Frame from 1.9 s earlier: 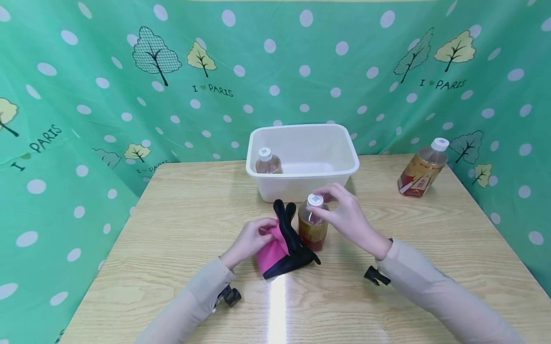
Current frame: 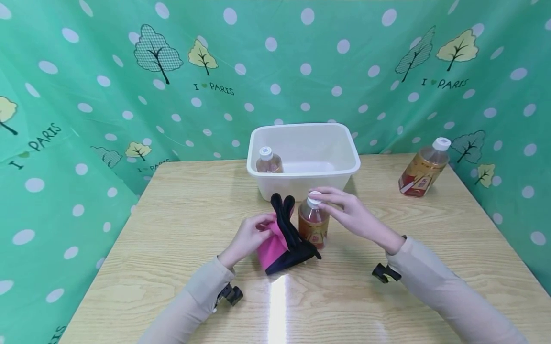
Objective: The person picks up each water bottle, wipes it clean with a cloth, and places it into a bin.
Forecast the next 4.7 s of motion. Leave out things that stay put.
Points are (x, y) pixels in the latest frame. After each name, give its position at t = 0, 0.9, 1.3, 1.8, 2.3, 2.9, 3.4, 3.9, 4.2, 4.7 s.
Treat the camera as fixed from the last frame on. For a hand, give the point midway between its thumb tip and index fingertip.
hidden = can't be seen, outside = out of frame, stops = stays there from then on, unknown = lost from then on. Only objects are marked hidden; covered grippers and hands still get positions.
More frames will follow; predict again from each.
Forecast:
pink and black cloth: (284, 241) (292, 231) (294, 231) (294, 234) (291, 241) (290, 245) (292, 238) (293, 237) (293, 240) (291, 243)
left hand: (272, 227) (281, 217) (283, 214) (285, 218) (284, 225) (284, 228) (284, 223) (285, 223) (285, 227) (285, 229)

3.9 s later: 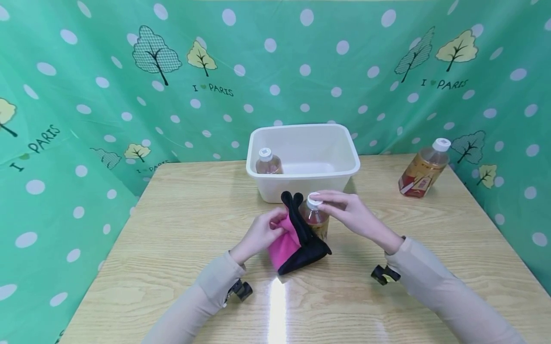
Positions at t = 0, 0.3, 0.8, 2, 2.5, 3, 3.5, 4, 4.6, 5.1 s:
pink and black cloth: (293, 239) (292, 242) (291, 245) (292, 241) (293, 239) (291, 246) (291, 248) (287, 247) stops
left hand: (285, 224) (284, 228) (285, 230) (284, 227) (284, 226) (285, 232) (284, 234) (280, 234) (274, 232) (274, 233)

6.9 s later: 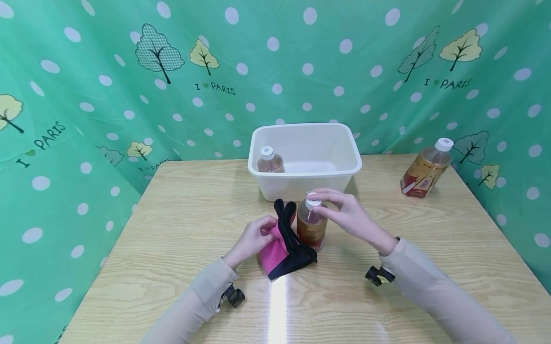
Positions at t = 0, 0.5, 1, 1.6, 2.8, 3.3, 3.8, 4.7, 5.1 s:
pink and black cloth: (285, 246) (288, 241) (293, 235) (294, 237) (292, 246) (294, 239) (295, 239) (292, 247) (292, 245)
left hand: (274, 232) (276, 228) (281, 221) (284, 223) (285, 232) (284, 225) (285, 226) (285, 233) (285, 231)

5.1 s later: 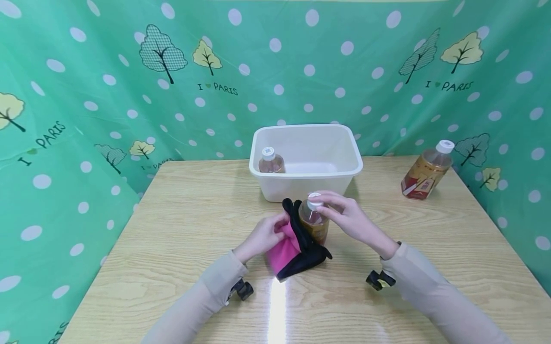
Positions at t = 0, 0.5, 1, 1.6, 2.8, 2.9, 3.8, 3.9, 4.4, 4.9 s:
pink and black cloth: (293, 245) (295, 237) (295, 241) (293, 247) (286, 247) stops
left hand: (286, 231) (284, 224) (285, 229) (286, 232) (276, 232) stops

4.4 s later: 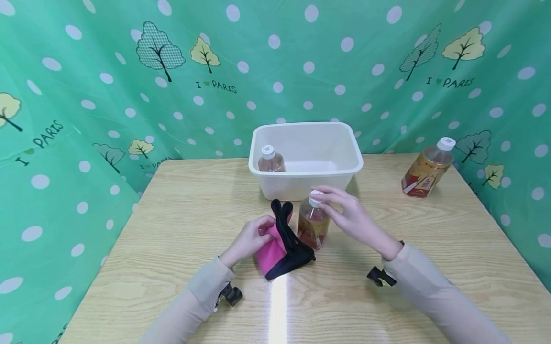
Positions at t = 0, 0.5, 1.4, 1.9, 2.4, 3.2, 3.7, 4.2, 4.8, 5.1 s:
pink and black cloth: (282, 246) (282, 245) (293, 233) (295, 235) (293, 241) (291, 245) (293, 239) (295, 235) (294, 241) (292, 244)
left hand: (272, 232) (272, 232) (284, 218) (285, 219) (285, 225) (284, 230) (283, 226) (284, 220) (284, 226) (284, 229)

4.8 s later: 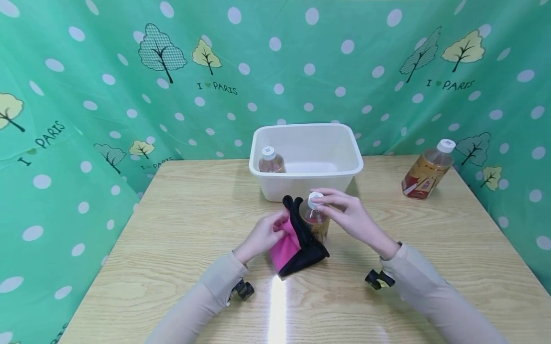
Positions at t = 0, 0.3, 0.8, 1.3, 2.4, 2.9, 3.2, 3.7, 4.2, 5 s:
tea bottle with white cap: (316, 222) (315, 223) (314, 222) (317, 220) (315, 222) (316, 223) (317, 224) (316, 218) (319, 197) (316, 164)
pink and black cloth: (294, 242) (293, 245) (292, 245) (295, 237) (293, 246) (293, 250) (291, 250) (284, 251) stops
left hand: (285, 227) (285, 230) (285, 229) (283, 223) (285, 233) (286, 237) (285, 236) (277, 236) (273, 237) (273, 238)
right hand: (314, 207) (314, 206) (313, 206) (314, 206) (313, 206) (315, 207) (315, 206) (317, 197) (319, 171) (318, 123)

